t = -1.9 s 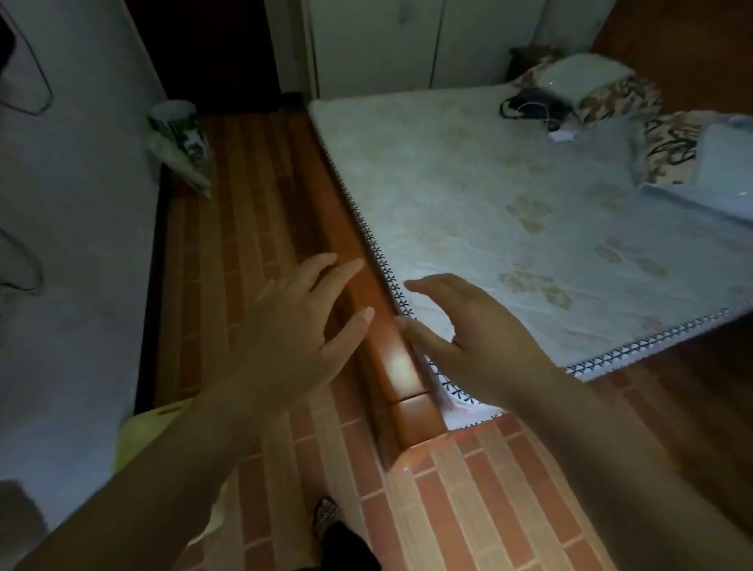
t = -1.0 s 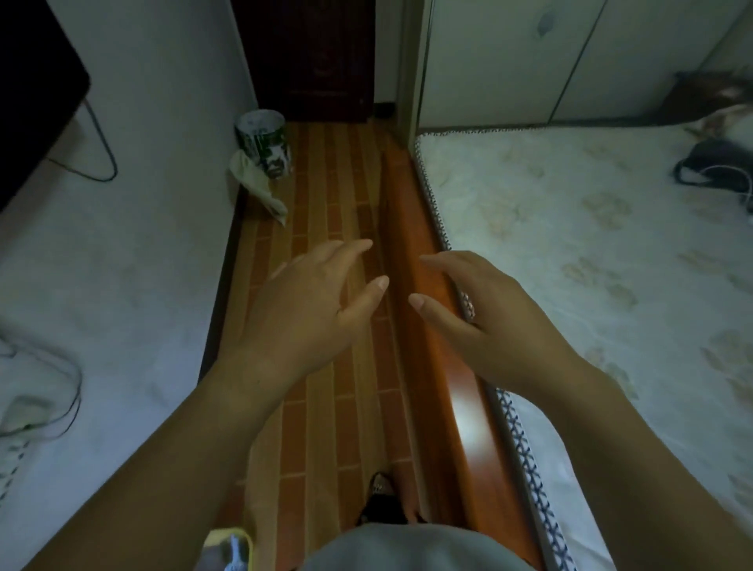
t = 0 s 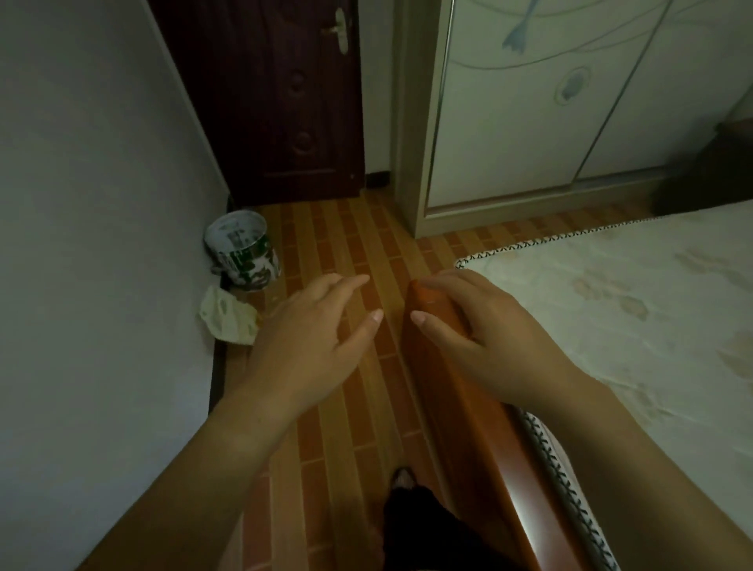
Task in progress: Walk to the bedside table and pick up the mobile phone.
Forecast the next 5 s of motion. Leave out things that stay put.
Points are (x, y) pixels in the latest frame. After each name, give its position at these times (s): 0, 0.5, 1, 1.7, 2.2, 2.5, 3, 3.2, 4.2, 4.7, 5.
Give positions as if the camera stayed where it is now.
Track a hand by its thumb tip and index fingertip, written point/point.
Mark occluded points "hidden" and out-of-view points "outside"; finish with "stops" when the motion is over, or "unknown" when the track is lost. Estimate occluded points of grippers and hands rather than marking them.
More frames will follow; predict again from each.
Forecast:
left hand: (381, 310)/(369, 269) (353, 110)/(349, 104) (373, 46)/(376, 43) (528, 28)/(539, 27) (624, 26)/(636, 24) (688, 11)/(702, 8) outside outside outside outside outside
right hand: (418, 310)/(417, 273) (370, 114)/(372, 109) (382, 48)/(387, 50) (529, 28)/(541, 31) (629, 22)/(640, 27) (689, 12)/(700, 13) outside outside outside outside outside

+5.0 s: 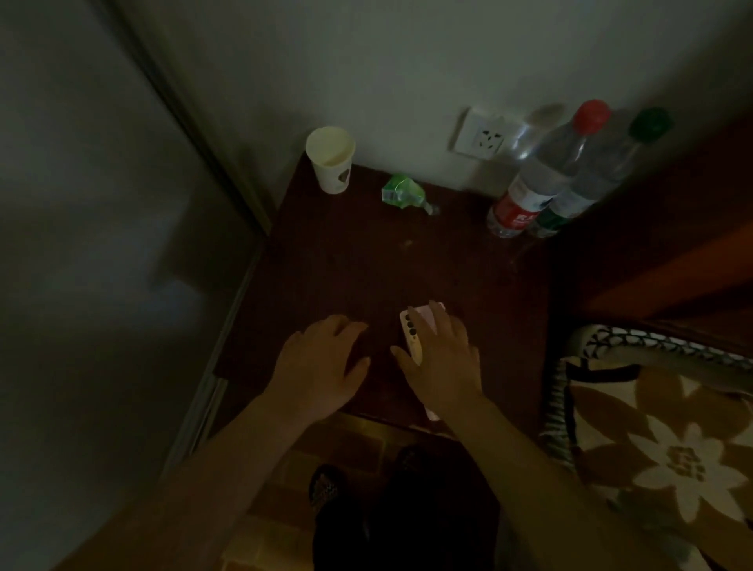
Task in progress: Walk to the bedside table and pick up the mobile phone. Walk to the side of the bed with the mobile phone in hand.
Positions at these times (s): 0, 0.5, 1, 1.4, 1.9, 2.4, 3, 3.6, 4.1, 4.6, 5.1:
pink mobile phone: (424, 353) (430, 364) (435, 375) (460, 393) outside hidden hidden hidden hidden hidden hidden
left hand: (372, 354)/(367, 317) (361, 357)/(355, 320) (371, 374)/(366, 334) (384, 372)/(372, 324) unknown
right hand: (392, 345)/(410, 305) (398, 346)/(407, 306) (407, 362)/(412, 319) (428, 365)/(434, 318) outside/(244, 425) unknown

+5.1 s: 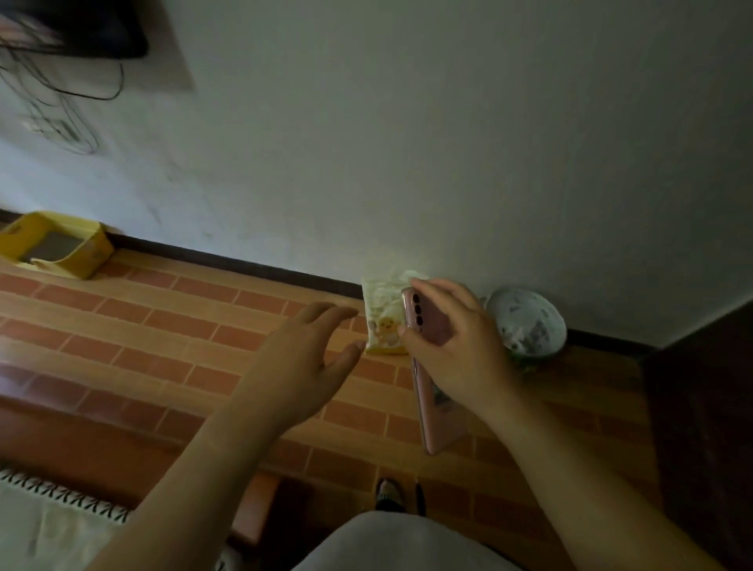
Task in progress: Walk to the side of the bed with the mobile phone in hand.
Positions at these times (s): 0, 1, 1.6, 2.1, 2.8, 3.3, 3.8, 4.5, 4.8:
pink mobile phone: (433, 371) (57, 143) outside outside outside outside outside hidden hidden
left hand: (366, 343)/(360, 302) outside outside outside outside outside outside unknown
right hand: (400, 324)/(409, 273) (3, 118)/outside outside outside outside outside outside unknown

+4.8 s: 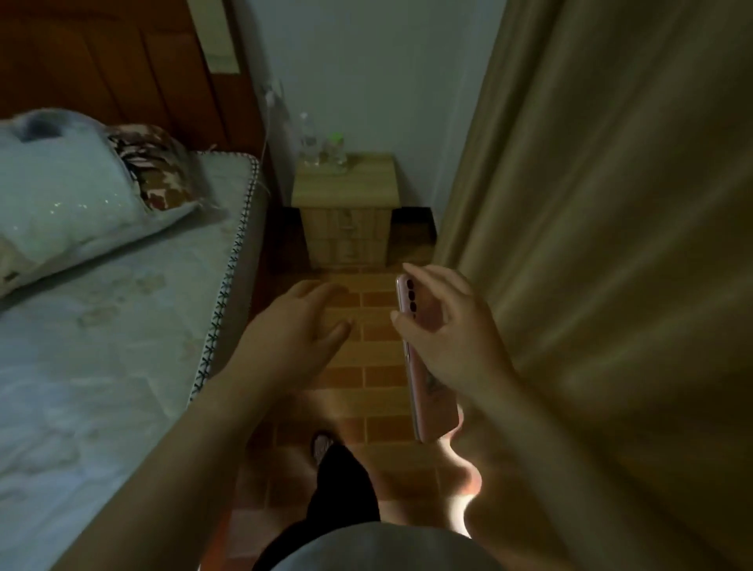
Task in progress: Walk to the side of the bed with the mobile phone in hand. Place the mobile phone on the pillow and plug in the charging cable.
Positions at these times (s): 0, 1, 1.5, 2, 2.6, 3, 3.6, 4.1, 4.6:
pink mobile phone: (426, 359) (279, 84) (171, 62) (127, 90) (119, 126) (127, 126) (130, 138) stops
white charging cable: (264, 153) (264, 153) (264, 153) (264, 153) (264, 153) (264, 153) (264, 153) (215, 181) (234, 189)
left hand: (355, 317)/(347, 283) (243, 94)/(238, 88) (136, 81)/(129, 79) (95, 97)/(88, 94) (93, 127)/(85, 124) (124, 124)/(117, 119) (144, 131)/(140, 133) stops
right hand: (392, 310)/(402, 261) (260, 82)/(257, 64) (151, 63)/(145, 55) (109, 97)/(100, 87) (105, 135)/(93, 129) (159, 126)/(157, 123) (199, 160)/(202, 158) (203, 168)/(196, 164) (203, 164)/(212, 162)

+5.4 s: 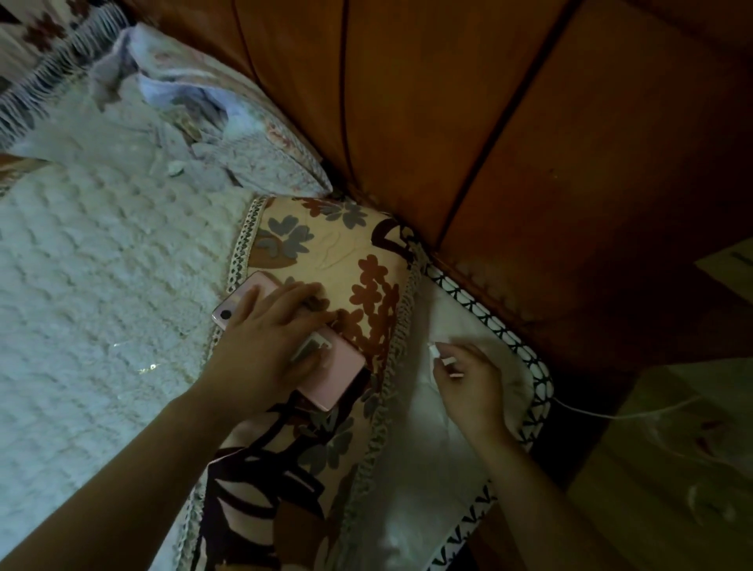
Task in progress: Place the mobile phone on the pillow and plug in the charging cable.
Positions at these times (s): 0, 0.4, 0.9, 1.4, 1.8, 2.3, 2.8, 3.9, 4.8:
pink mobile phone: (289, 341) (270, 360) (273, 365) (276, 364) (228, 398) outside outside outside outside
white charging cable: (453, 374) (435, 406) (394, 396) (412, 387) (412, 389) outside outside outside outside
left hand: (323, 353)/(335, 311) (297, 383)/(303, 326) (305, 409)/(306, 326) (319, 411)/(320, 325) (288, 455)/(258, 333) outside/(34, 498) outside outside unknown
right hand: (437, 361)/(433, 343) (402, 402)/(391, 379) (363, 394)/(354, 371) (379, 388)/(370, 364) (367, 398)/(352, 368) outside outside outside unknown

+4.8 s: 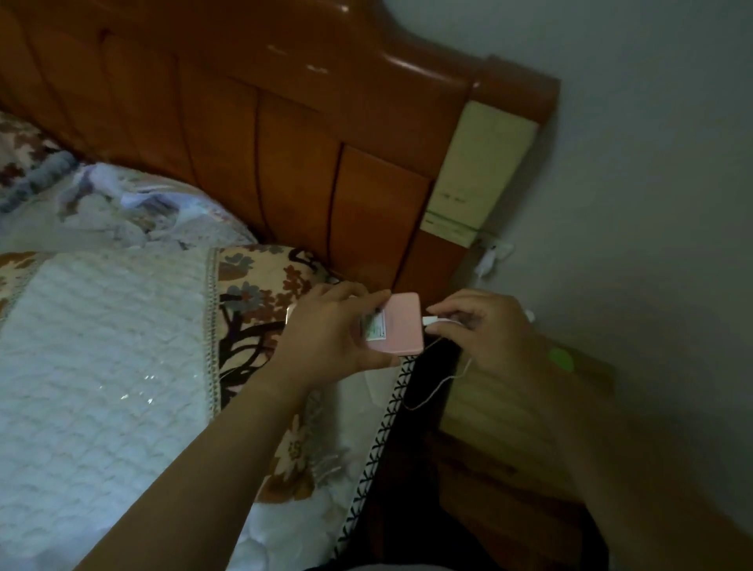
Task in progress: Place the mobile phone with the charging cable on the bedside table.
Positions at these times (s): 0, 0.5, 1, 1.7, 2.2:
pink mobile phone: (359, 324) (503, 320) (598, 360) (534, 405) (496, 404)
white charging cable: (445, 381) (580, 385) (675, 387) (503, 382) (468, 393)
left hand: (396, 363)/(382, 292) (539, 362)/(529, 293) (631, 401)/(617, 341) (552, 438)/(550, 397) (509, 430)/(511, 400)
right hand: (427, 326)/(426, 310) (574, 334)/(572, 327) (663, 386)/(659, 371) (574, 429)/(576, 412) (538, 430)/(543, 419)

